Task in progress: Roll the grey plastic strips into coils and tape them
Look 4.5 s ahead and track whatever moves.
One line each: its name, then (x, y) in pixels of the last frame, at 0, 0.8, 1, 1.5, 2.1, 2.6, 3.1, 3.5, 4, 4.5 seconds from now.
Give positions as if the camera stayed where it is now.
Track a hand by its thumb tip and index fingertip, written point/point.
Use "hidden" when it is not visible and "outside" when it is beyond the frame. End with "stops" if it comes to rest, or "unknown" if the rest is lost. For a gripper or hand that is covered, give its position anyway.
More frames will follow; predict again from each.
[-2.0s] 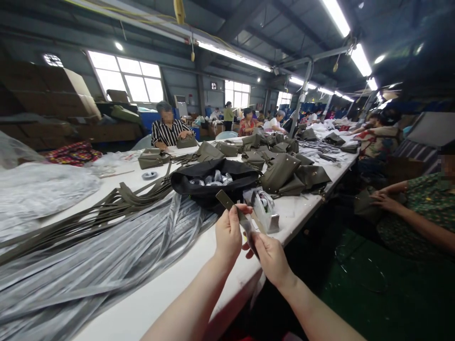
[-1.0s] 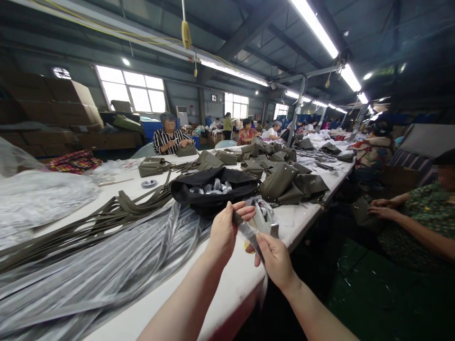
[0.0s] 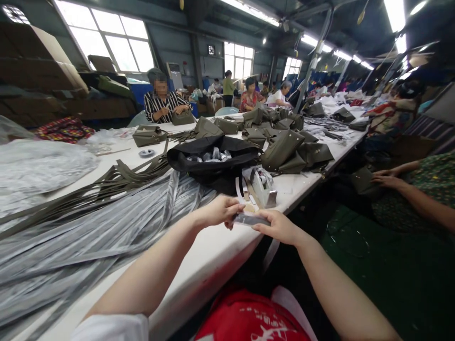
grey plastic strip: (249, 220) (266, 221) (268, 217) (246, 234) (226, 237) (245, 224) (250, 210) (225, 211) (246, 221) (236, 222)
left hand: (249, 205)/(242, 220) (248, 226)/(252, 229) (263, 227)/(259, 249) (243, 215)/(244, 214) (216, 198)/(232, 206) (240, 210)/(248, 238) (241, 216)/(239, 230) (215, 192)/(231, 204) (241, 215)/(234, 234) (231, 202)/(237, 225)
right hand: (251, 228)/(248, 224) (278, 221)/(274, 239) (278, 209)/(278, 216) (254, 263)/(245, 281) (222, 277)/(218, 290) (252, 229)/(244, 219) (258, 209)/(259, 219) (233, 250)/(229, 258) (249, 228)/(249, 233) (248, 223)/(248, 236)

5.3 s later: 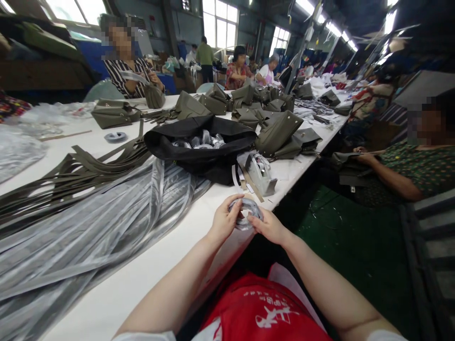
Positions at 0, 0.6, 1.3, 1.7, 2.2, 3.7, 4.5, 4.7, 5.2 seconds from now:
grey plastic strip: (245, 214) (224, 208) (215, 202) (225, 201) (228, 208) (248, 214) (243, 230) (247, 233) (237, 225)
white paper band: hidden (233, 177) (233, 180) (231, 208) (242, 212) hidden (249, 209) (251, 215) (246, 219)
left hand: (240, 200)/(243, 198) (224, 193)/(227, 195) (211, 187)/(214, 188) (223, 193)/(225, 191) (228, 195)/(230, 194) (246, 221)/(249, 211) (248, 213)/(243, 212) (252, 218)/(245, 211) (246, 209)/(249, 211)

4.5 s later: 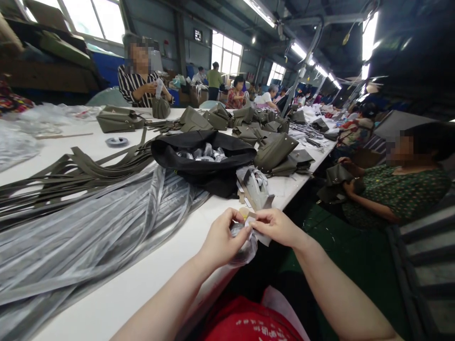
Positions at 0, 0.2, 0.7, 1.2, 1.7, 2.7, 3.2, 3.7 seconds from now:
grey plastic strip: (244, 243) (248, 246) (237, 239) (240, 223) (238, 219) (239, 217) (241, 218) hidden
white paper band: (251, 223) (252, 228) (247, 233) (242, 227) (242, 222) (239, 220) (240, 220) hidden
left hand: (249, 227)/(244, 225) (254, 231)/(247, 224) (248, 222)/(250, 225) (247, 217)/(244, 217) (245, 214)/(240, 212) (243, 216)/(240, 213) (239, 215)/(244, 213) unknown
right hand: (250, 224)/(254, 232) (253, 229)/(254, 233) (260, 239)/(245, 229) (267, 186)/(266, 191) (271, 200)/(270, 205) (243, 224)/(241, 232) (239, 223)/(239, 231) (245, 231)/(239, 232)

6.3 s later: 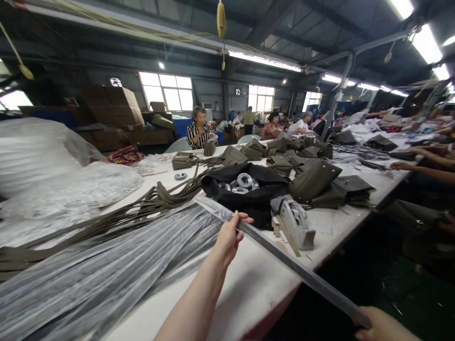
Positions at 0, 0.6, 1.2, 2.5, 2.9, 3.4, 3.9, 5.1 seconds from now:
grey plastic strip: (277, 253) (265, 257) (297, 281) (277, 260) (288, 260) (264, 249) (286, 258) (272, 259)
left hand: (240, 211)/(246, 216) (253, 226)/(263, 232) (272, 290)/(266, 303) (273, 242)/(288, 258) (284, 264)/(281, 269) (257, 230)/(274, 243) (279, 250)/(283, 282) (264, 235)/(274, 267)
right hand: (358, 337)/(357, 330) (281, 285)/(280, 300) (332, 291)/(339, 298) (268, 290)/(263, 302) (303, 259)/(304, 280) (268, 309)/(261, 313) (307, 255)/(304, 245) (300, 264)/(297, 278)

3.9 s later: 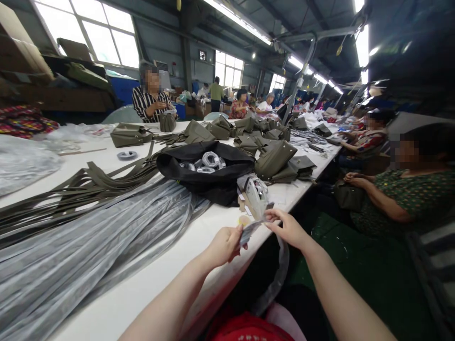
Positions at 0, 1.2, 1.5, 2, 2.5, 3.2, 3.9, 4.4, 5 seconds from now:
grey plastic strip: (250, 230) (237, 233) (219, 216) (230, 215) (250, 231) (239, 244) (231, 226) (228, 225) (226, 226)
left hand: (244, 225)/(247, 251) (230, 213)/(239, 240) (208, 203)/(221, 207) (239, 223)/(236, 224) (246, 226)/(246, 250) (239, 219)/(244, 224) (235, 223)/(236, 219) (231, 221)/(230, 223) (231, 222)/(232, 221)
right hand: (268, 224)/(266, 216) (261, 233)/(258, 245) (249, 245)/(246, 255) (245, 245)/(243, 257) (268, 219)/(266, 213) (242, 243)/(239, 238) (250, 214)/(247, 213) unknown

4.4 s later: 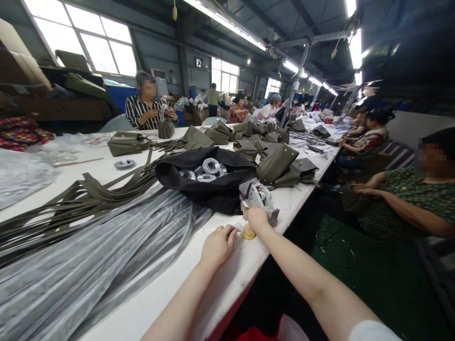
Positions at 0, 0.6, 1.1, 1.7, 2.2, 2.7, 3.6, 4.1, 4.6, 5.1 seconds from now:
grey plastic strip: (232, 236) (230, 238) (229, 237) (235, 244) (247, 261) (268, 262) (255, 271) (253, 264) (246, 245) (248, 242)
white paper band: hidden (253, 205) (258, 214) (252, 249) (251, 247) (268, 256) (263, 253) (255, 252) (246, 243) (248, 242)
left hand: (235, 231)/(234, 233) (235, 233)/(236, 231) (231, 228)/(232, 226) (236, 228)/(237, 226) (251, 239)/(252, 246) (269, 261)/(273, 267) (261, 255)/(255, 246) (261, 260)/(257, 256) (251, 243)/(250, 240) (251, 241)/(249, 240)

